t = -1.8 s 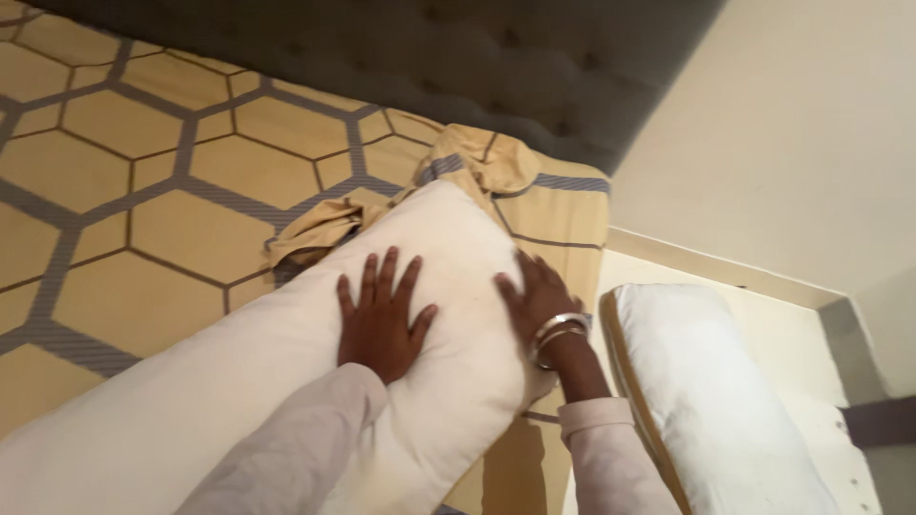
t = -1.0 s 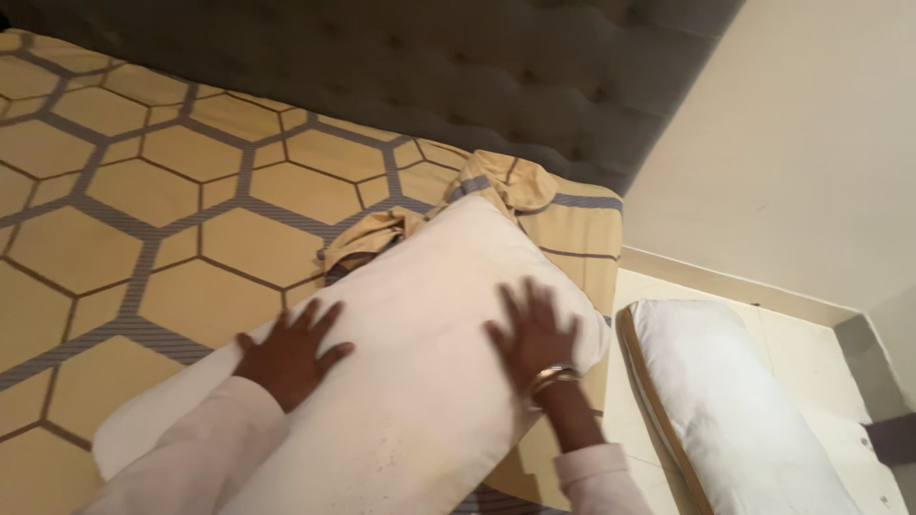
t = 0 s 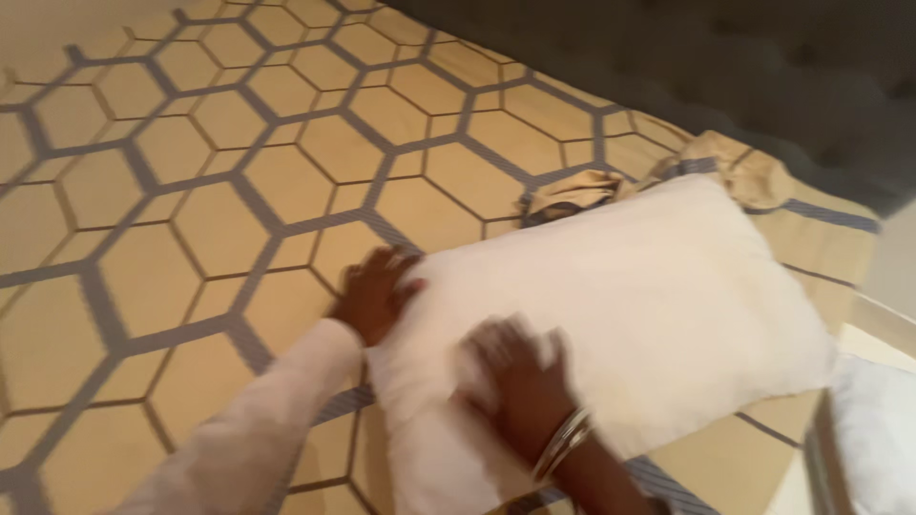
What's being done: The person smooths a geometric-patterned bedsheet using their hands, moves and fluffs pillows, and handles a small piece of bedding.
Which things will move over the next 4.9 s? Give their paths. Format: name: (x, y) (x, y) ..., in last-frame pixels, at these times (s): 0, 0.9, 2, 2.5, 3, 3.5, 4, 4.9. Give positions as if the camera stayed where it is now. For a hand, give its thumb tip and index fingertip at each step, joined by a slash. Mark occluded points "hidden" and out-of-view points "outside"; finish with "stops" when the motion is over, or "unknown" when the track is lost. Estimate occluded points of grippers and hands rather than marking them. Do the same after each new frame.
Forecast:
white pillow with mustard trim: (601, 336) (601, 336) (569, 328) (598, 354) (562, 386) (581, 398) (581, 389) (581, 389)
left hand: (420, 286)/(415, 259) (573, 322)/(570, 279) (475, 429)/(501, 377) (463, 337)/(461, 319) (469, 315)/(460, 325) (476, 342)/(456, 300) (484, 310)/(478, 283) (514, 389)/(509, 333)
right hand: (472, 393)/(485, 339) (607, 354)/(625, 295) (817, 312)/(885, 311) (805, 258)/(877, 193) (557, 356)/(584, 287) (654, 333)/(692, 288) (547, 376)/(552, 318) (545, 342)/(544, 338)

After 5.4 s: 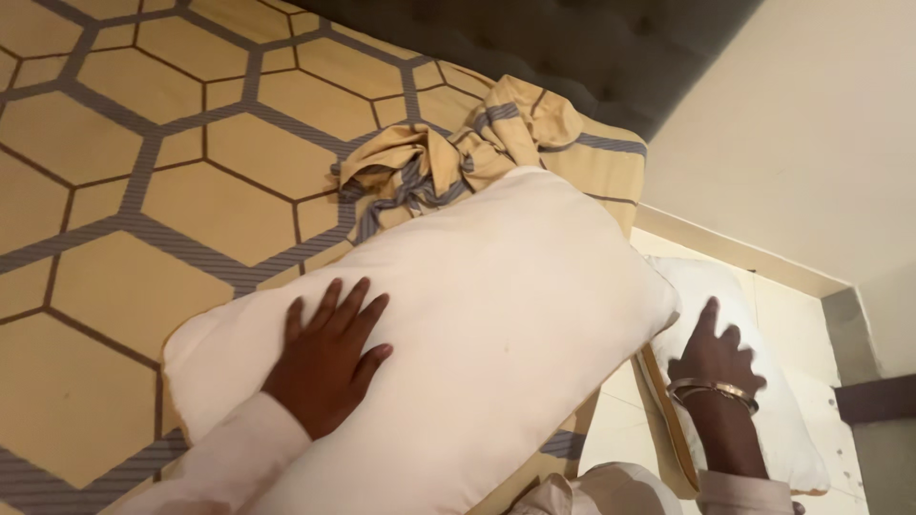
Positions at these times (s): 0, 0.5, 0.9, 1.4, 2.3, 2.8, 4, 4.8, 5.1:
white pillow with mustard trim: (429, 351) (429, 351) (429, 351) (429, 351) (473, 321) (492, 306) (512, 307) (485, 284) (452, 303)
left hand: (389, 349)/(388, 295) (441, 320)/(432, 265) (507, 282)/(478, 236) (680, 294)/(695, 291) (612, 292)/(617, 278) (610, 291)/(612, 275) (567, 219)/(557, 204) (529, 224)/(535, 210) (448, 228)/(438, 207)
right hand: (653, 335)/(693, 301) (521, 327)/(538, 280) (676, 314)/(693, 301) (695, 347)/(699, 340) (642, 309)/(644, 315) (654, 307)/(650, 331) (643, 282)/(648, 283) (543, 238)/(551, 210) (553, 244)/(574, 218)

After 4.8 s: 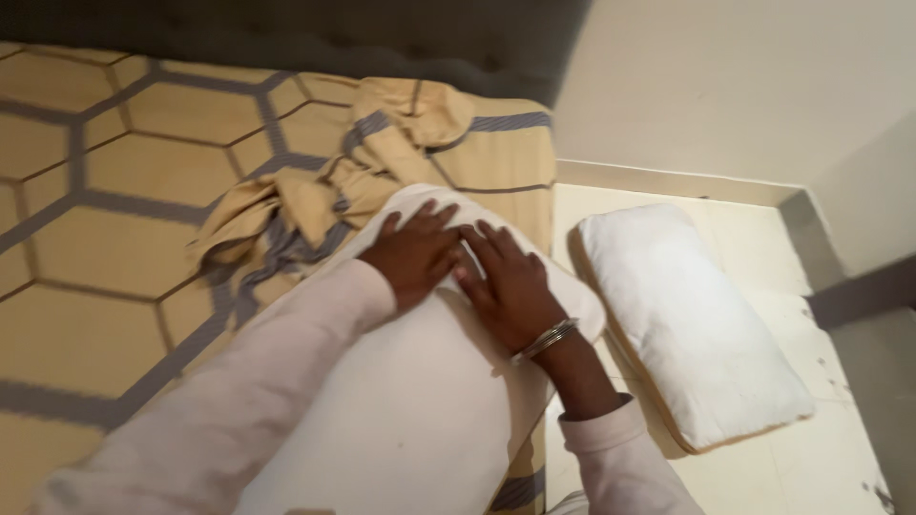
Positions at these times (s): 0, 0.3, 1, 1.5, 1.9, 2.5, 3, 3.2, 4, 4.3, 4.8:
white pillow with mustard trim: (394, 379) (358, 414) (260, 470) (260, 470) (260, 470) (260, 470) (260, 470) (260, 470) (260, 470) (316, 436) (334, 407)
left hand: (453, 253)/(461, 228) (354, 285)/(343, 252) (57, 474)/(43, 430) outside outside outside outside outside (287, 395)/(252, 344) (132, 445)/(133, 441) (302, 355)/(274, 311)
right hand: (469, 275)/(475, 233) (486, 276)/(507, 233) (334, 355)/(346, 287) outside outside (631, 291)/(681, 240) outside/(238, 443) (389, 377)/(384, 309) (346, 317)/(362, 258) (460, 246)/(492, 213) (295, 335)/(308, 287)

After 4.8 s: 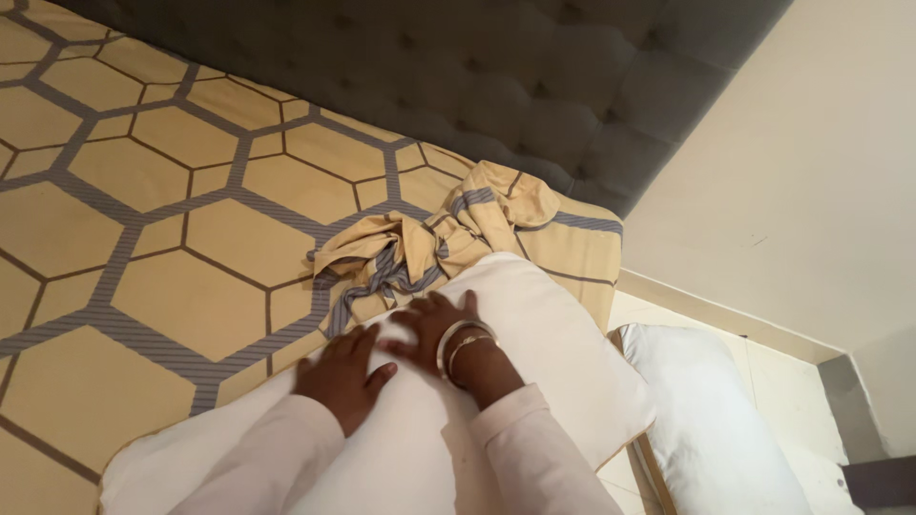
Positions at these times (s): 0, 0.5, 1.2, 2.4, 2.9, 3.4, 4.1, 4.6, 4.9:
left hand: (390, 367)/(370, 326) (153, 437)/(152, 448) (100, 472)/(82, 447) (310, 501)/(300, 433) (340, 500)/(330, 419) (405, 397)/(397, 346) (320, 381)/(306, 345) (299, 408)/(273, 367) (294, 405)/(269, 364)
right hand: (390, 348)/(402, 314) (585, 321)/(583, 327) (584, 396)/(629, 403) (368, 512)/(389, 429) (381, 511)/(390, 433) (417, 389)/(426, 341) (425, 354)/(430, 306) (504, 304)/(516, 273) (485, 308)/(484, 304)

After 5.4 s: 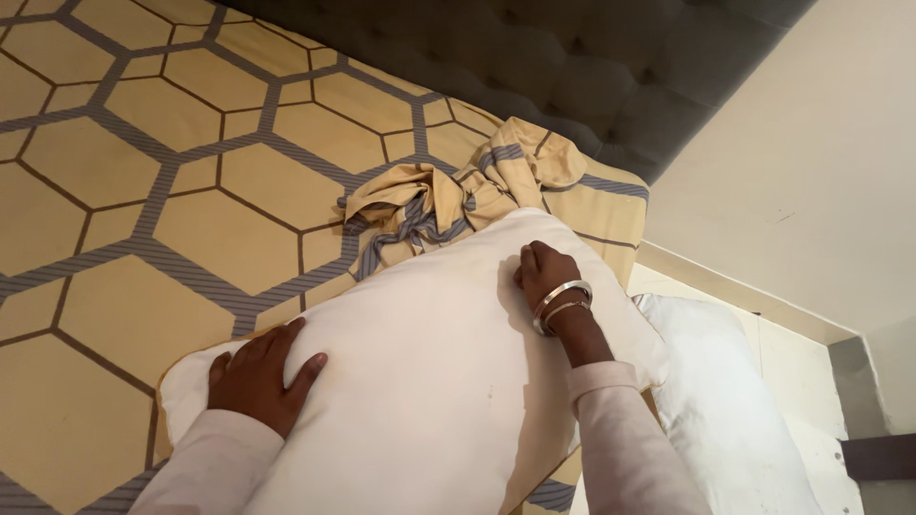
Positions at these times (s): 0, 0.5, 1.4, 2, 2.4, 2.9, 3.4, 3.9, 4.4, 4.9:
white pillow with mustard trim: (422, 372) (422, 372) (422, 372) (422, 372) (422, 372) (422, 372) (422, 372) (422, 372) (400, 346) (426, 348)
left hand: (321, 360)/(296, 321) (313, 360)/(289, 322) (320, 343)/(299, 303) outside/(288, 474) outside/(164, 447) (296, 370)/(278, 313) (299, 309)/(292, 276) (340, 361)/(327, 313) (289, 368)/(285, 324) (214, 384)/(202, 355)
right hand: (521, 252)/(522, 263) (529, 265)/(535, 268) (594, 274)/(614, 251) outside/(297, 508) (388, 452)/(391, 372) (380, 441)/(382, 360) (411, 317)/(420, 265) (493, 265)/(510, 246) (637, 345)/(630, 351) (677, 297)/(676, 286)

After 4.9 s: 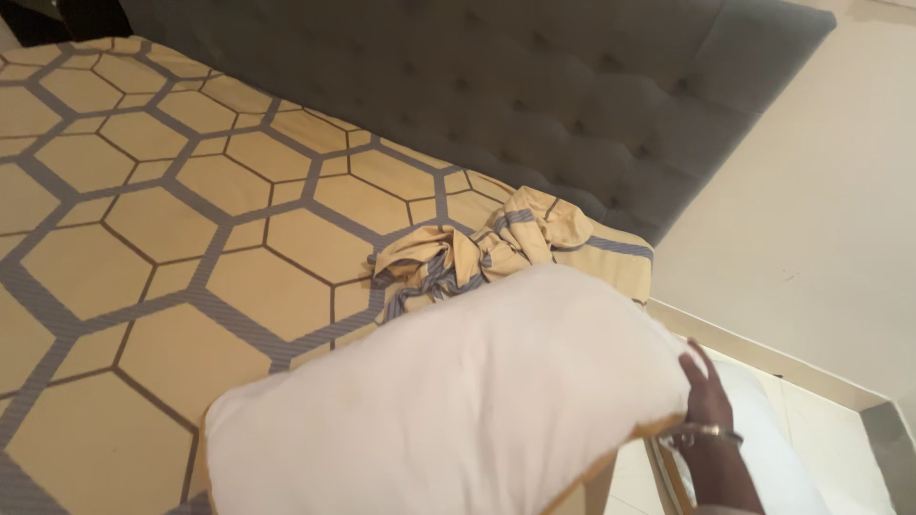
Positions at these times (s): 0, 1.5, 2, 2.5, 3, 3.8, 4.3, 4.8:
white pillow with mustard trim: (451, 415) (402, 455) (400, 444) stops
left hand: (250, 456)/(238, 427) (285, 443)/(278, 393) (467, 424)/(464, 373) (473, 438)/(477, 378) (470, 429)/(473, 376) stops
right hand: (684, 359)/(682, 348) (529, 361)/(553, 328) (584, 420)/(600, 386) (460, 468)/(464, 394) (652, 470)/(658, 435) (687, 507)/(693, 510) (650, 455)/(687, 428) (663, 436)/(687, 425)

